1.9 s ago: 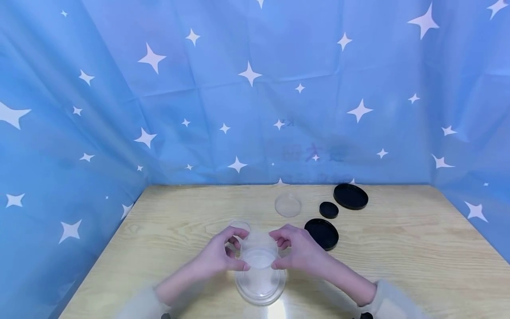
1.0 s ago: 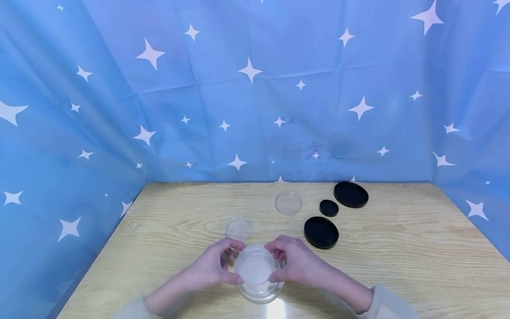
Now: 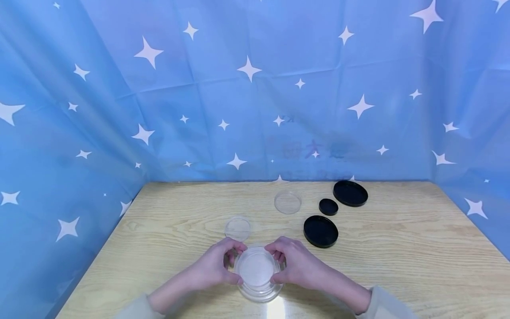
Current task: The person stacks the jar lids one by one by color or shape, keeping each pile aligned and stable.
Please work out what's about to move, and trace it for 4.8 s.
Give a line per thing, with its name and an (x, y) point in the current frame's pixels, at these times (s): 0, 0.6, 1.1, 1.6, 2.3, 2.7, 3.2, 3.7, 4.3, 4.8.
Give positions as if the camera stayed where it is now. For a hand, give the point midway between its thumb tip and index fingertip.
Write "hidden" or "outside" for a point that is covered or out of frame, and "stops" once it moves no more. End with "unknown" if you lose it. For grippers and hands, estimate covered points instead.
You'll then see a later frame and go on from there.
left hand: (250, 267) (251, 267) (251, 267) (251, 260) (259, 222) (269, 203) (275, 194) (277, 188) (281, 190) (282, 193)
right hand: (275, 267) (274, 268) (274, 267) (276, 253) (295, 209) (301, 191) (302, 189) (305, 188) (305, 191) (304, 194)

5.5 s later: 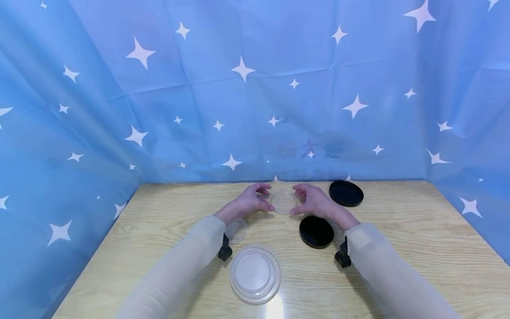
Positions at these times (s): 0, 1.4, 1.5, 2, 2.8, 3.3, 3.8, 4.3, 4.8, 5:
small clear plastic lid: (284, 203) (283, 205) (282, 205) (284, 205) (286, 201) (284, 202) (279, 207) (271, 218) (262, 232) (259, 238)
left hand: (279, 198) (280, 205) (280, 205) (281, 204) (284, 201) (282, 202) (276, 206) (268, 218) (257, 232) (255, 239)
right hand: (298, 199) (297, 203) (296, 203) (296, 203) (299, 201) (298, 201) (295, 205) (287, 218) (278, 231) (275, 236)

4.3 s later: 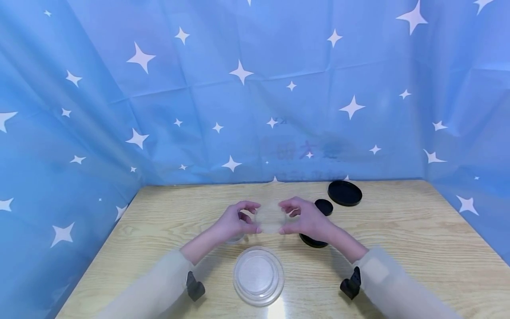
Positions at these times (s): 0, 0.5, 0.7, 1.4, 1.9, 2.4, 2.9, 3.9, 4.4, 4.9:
small clear plastic lid: (270, 218) (262, 231) (260, 238) (253, 251) (251, 257) (253, 267) (254, 269) stops
left hand: (267, 218) (257, 232) (255, 238) (247, 251) (245, 259) (247, 269) stops
right hand: (285, 217) (277, 230) (275, 236) (267, 249) (265, 255) (266, 264) stops

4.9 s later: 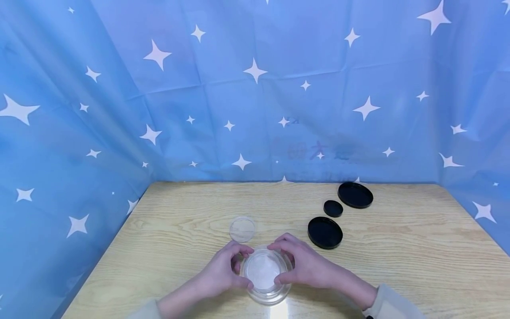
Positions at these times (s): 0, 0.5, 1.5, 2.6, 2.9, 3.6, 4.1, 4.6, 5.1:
left hand: (259, 270) (257, 261) (233, 225) (237, 227) (239, 227) stops
right hand: (276, 265) (276, 247) (265, 216) (258, 225) stops

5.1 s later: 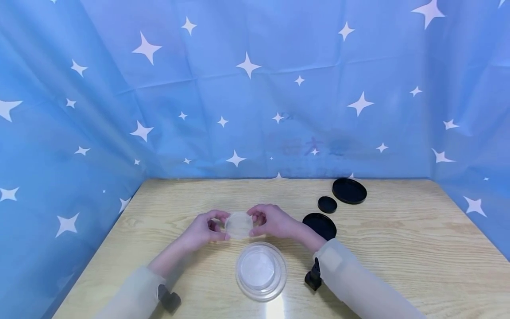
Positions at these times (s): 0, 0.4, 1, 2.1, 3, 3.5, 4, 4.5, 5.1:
smallest clear plastic lid: (239, 225) (241, 227) (251, 247) (254, 264) (256, 264) (257, 265) stops
left hand: (235, 227) (237, 229) (247, 249) (250, 267) (252, 266) (252, 267) (253, 266) (255, 260) (274, 235)
right hand: (254, 225) (257, 226) (267, 244) (271, 263) (273, 263) (273, 264) (274, 263) (283, 255) (310, 237)

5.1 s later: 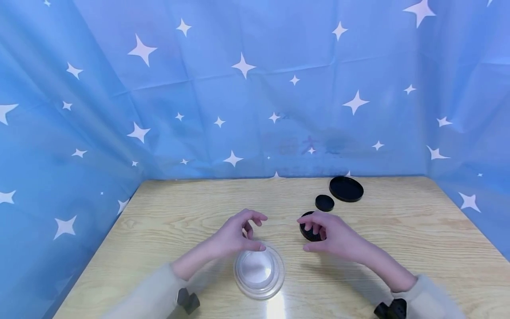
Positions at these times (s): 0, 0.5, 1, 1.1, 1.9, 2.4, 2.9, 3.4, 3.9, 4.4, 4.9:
left hand: (272, 234) (296, 203) (316, 186) (319, 184) (332, 176) (336, 177) (338, 179) (340, 179) (342, 183) (343, 186) (343, 189)
right hand: (307, 235) (335, 204) (361, 192) (365, 190) (365, 184) (364, 186) (361, 187) (361, 189) stops

